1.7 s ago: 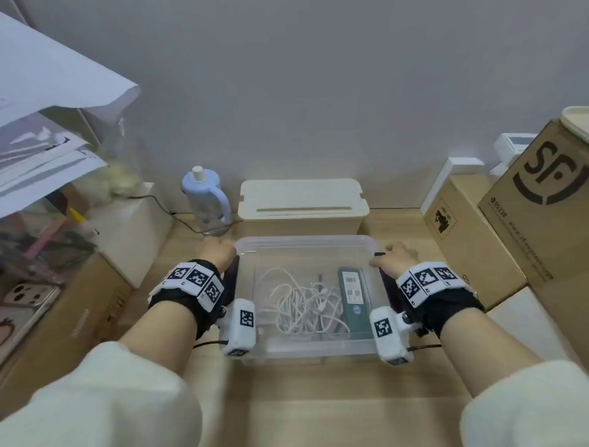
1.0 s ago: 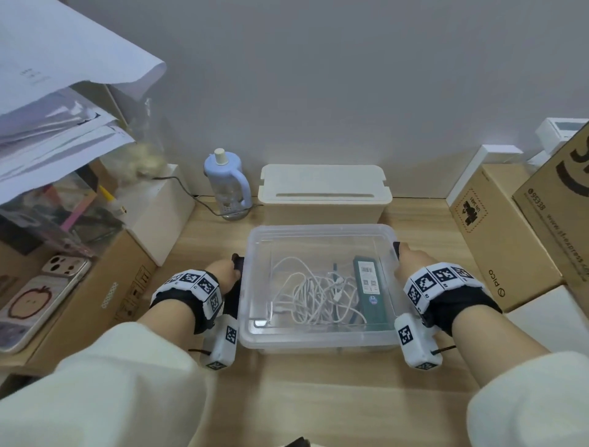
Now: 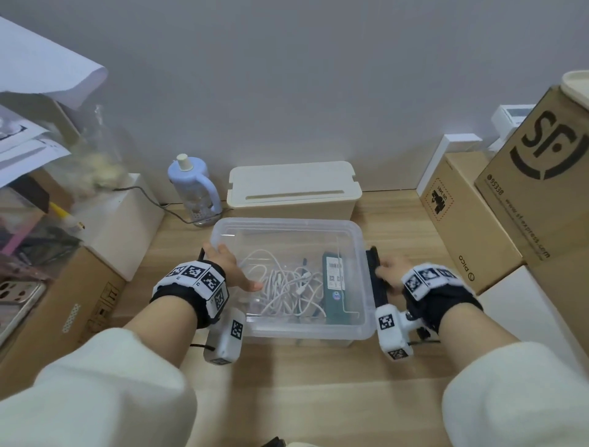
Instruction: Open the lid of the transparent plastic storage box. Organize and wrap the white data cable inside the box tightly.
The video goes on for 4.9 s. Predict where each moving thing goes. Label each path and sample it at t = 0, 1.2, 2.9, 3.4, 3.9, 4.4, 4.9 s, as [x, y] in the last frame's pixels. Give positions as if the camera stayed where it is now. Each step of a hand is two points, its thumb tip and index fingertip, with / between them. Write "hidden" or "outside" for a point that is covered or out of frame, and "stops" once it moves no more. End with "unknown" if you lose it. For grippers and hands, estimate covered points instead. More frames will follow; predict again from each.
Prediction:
transparent plastic box lid: [293, 277] [280, 281] [389, 324] stops
white data cable: [285, 288] [285, 288] [285, 288] [285, 288] [271, 269] [233, 217] [247, 210]
left hand: [259, 285]/[214, 244] [226, 270]/[225, 241] [255, 272]/[233, 263] [288, 271]/[285, 275] [290, 299]/[283, 304] [267, 241]/[271, 226] [262, 224]/[274, 228]
right hand: [373, 271]/[368, 272] [305, 343]/[266, 285] [358, 224]/[355, 214] [323, 265]/[331, 258] [309, 268]/[317, 265] [268, 255]/[261, 244] [292, 202]/[295, 209]

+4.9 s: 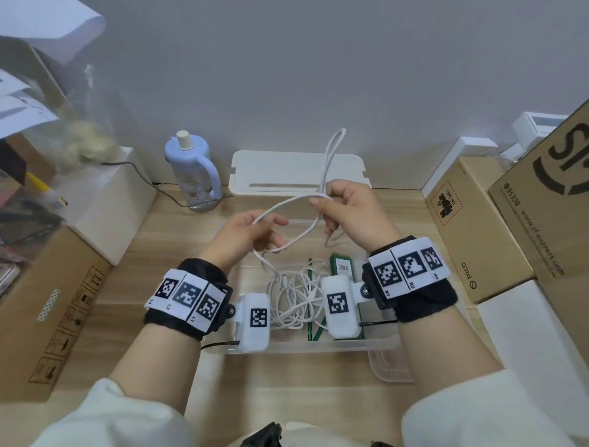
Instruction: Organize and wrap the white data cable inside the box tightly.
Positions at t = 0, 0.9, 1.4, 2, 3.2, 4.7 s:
white data cable: [302, 217] [299, 227] [304, 200] [288, 207] [323, 179] [308, 242]
left hand: [272, 218]/[286, 223] [295, 203]/[296, 216] [233, 195]/[249, 224] [283, 145]/[292, 156] [332, 256]/[341, 245] [304, 228]/[298, 204]
right hand: [310, 197]/[313, 205] [309, 208]/[301, 219] [398, 156]/[383, 172] [277, 243]/[274, 243] [323, 170]/[312, 176] [338, 196]/[314, 218]

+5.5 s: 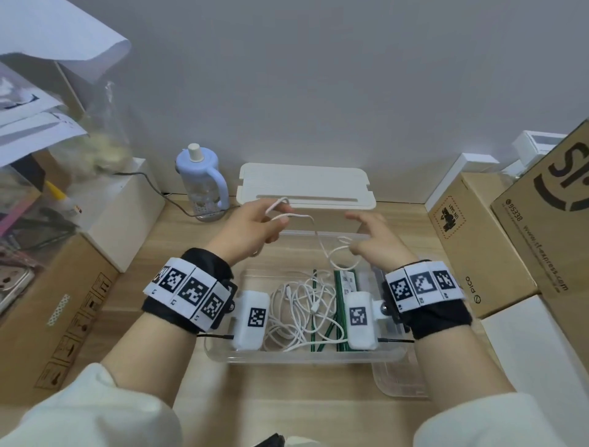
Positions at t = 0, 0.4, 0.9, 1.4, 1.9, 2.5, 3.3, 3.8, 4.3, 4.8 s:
white data cable: [304, 226] [282, 206] [296, 229] [288, 215] [256, 207] [281, 235] [266, 219] [263, 217] [266, 228] [301, 233]
left hand: [286, 213]/[294, 212] [292, 206]/[286, 188] [312, 229]/[318, 245] [300, 200]/[313, 217] [248, 175]/[264, 195] [299, 225]/[293, 235] [276, 218]/[265, 226] [267, 216]/[268, 224] [276, 208]/[283, 223] [314, 240]/[314, 254]
right hand: [351, 248]/[343, 211] [319, 233]/[326, 262] [322, 202]/[325, 220] [296, 235]/[311, 267] [294, 291]/[294, 299] [326, 230]/[329, 237] [334, 214]/[332, 222] [329, 222]/[333, 250] [315, 242]/[319, 243] [311, 214]/[323, 239]

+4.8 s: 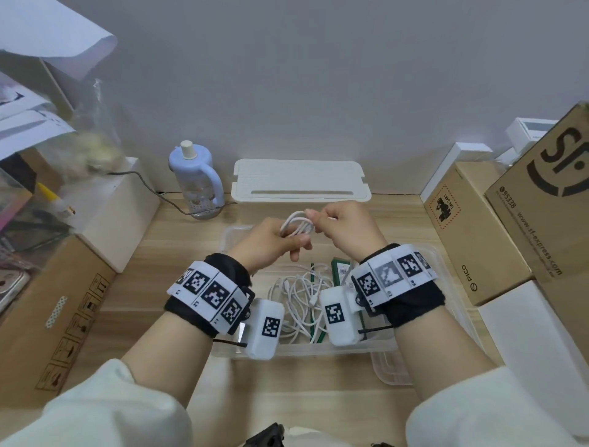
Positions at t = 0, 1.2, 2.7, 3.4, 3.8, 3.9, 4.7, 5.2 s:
white data cable: [296, 227] [238, 205] [263, 226] [270, 227] [275, 229] [275, 229] [273, 229] [285, 242]
left hand: [309, 233]/[309, 247] [227, 167]/[240, 191] [286, 218]/[284, 236] [277, 195]/[285, 221] [297, 200]/[306, 229] [304, 204]/[316, 223] [301, 208]/[296, 227] [306, 214]/[310, 251]
right hand: [305, 207]/[318, 231] [276, 268]/[275, 284] [336, 200]/[336, 211] [306, 216]/[300, 230] [301, 198]/[307, 228] [294, 205]/[304, 235] [289, 242]/[291, 245] [306, 203]/[309, 212]

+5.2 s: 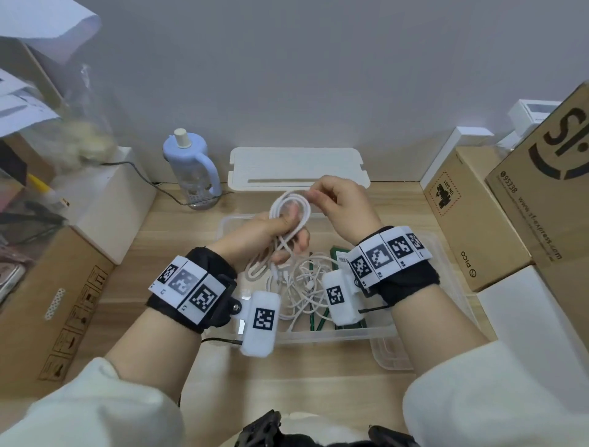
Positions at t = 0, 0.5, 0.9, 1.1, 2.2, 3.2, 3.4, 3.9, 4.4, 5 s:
white data cable: [283, 230] [271, 207] [239, 193] [265, 217] [276, 217] [250, 196] [243, 198] [284, 231] [267, 206] [236, 204]
left hand: [303, 201]/[308, 239] [303, 200]/[297, 217] [245, 159]/[256, 178] [292, 203]/[286, 215] [290, 193]/[282, 235] [267, 173]/[273, 194] [249, 163]/[260, 182] [321, 261]/[311, 245] [285, 193]/[295, 202] [264, 195]/[269, 187]
right hand: [303, 191]/[306, 199] [283, 215]/[293, 240] [274, 261]/[290, 281] [293, 256]/[313, 248] [303, 177]/[305, 182] [263, 232]/[283, 259] [266, 264]/[289, 286] [295, 219]/[292, 214] [298, 218]/[286, 205] [268, 235]/[266, 232]

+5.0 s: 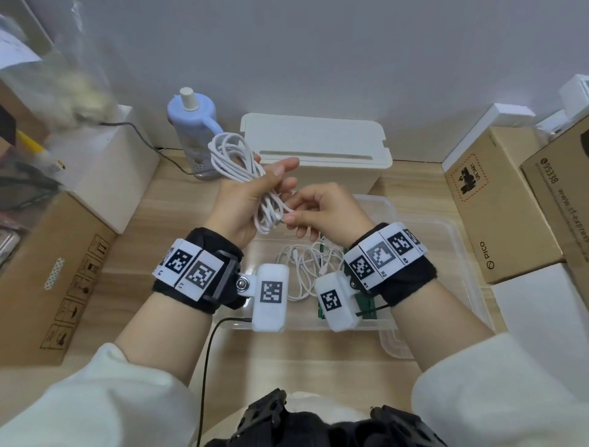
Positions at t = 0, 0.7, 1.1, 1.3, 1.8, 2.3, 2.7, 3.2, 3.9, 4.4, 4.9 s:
white data cable: [250, 180] [254, 189] [242, 200] [266, 205] [272, 189] [285, 179] [317, 174] [336, 176] [296, 163] [310, 167] [315, 175]
thin white cable tie: hidden hidden [297, 180] [316, 156] [317, 200] [327, 200] hidden hidden hidden hidden hidden
left hand: [282, 170]/[289, 163] [278, 185]/[282, 176] [268, 191]/[261, 183] [297, 189]/[296, 188] [300, 178]/[302, 186] [317, 180]/[315, 181] [322, 196]/[333, 187] [336, 201]/[335, 208] [325, 180]/[316, 198] [327, 195]/[320, 209] [330, 190]/[334, 202]
right hand: [283, 216]/[282, 212] [307, 245]/[322, 243] [306, 200]/[305, 190] [318, 180]/[315, 160] [325, 156]/[314, 158] [290, 204]/[292, 199] [282, 186]/[304, 154] [320, 140]/[324, 162] [304, 204]/[293, 209] [331, 187]/[334, 199] [319, 200]/[315, 208]

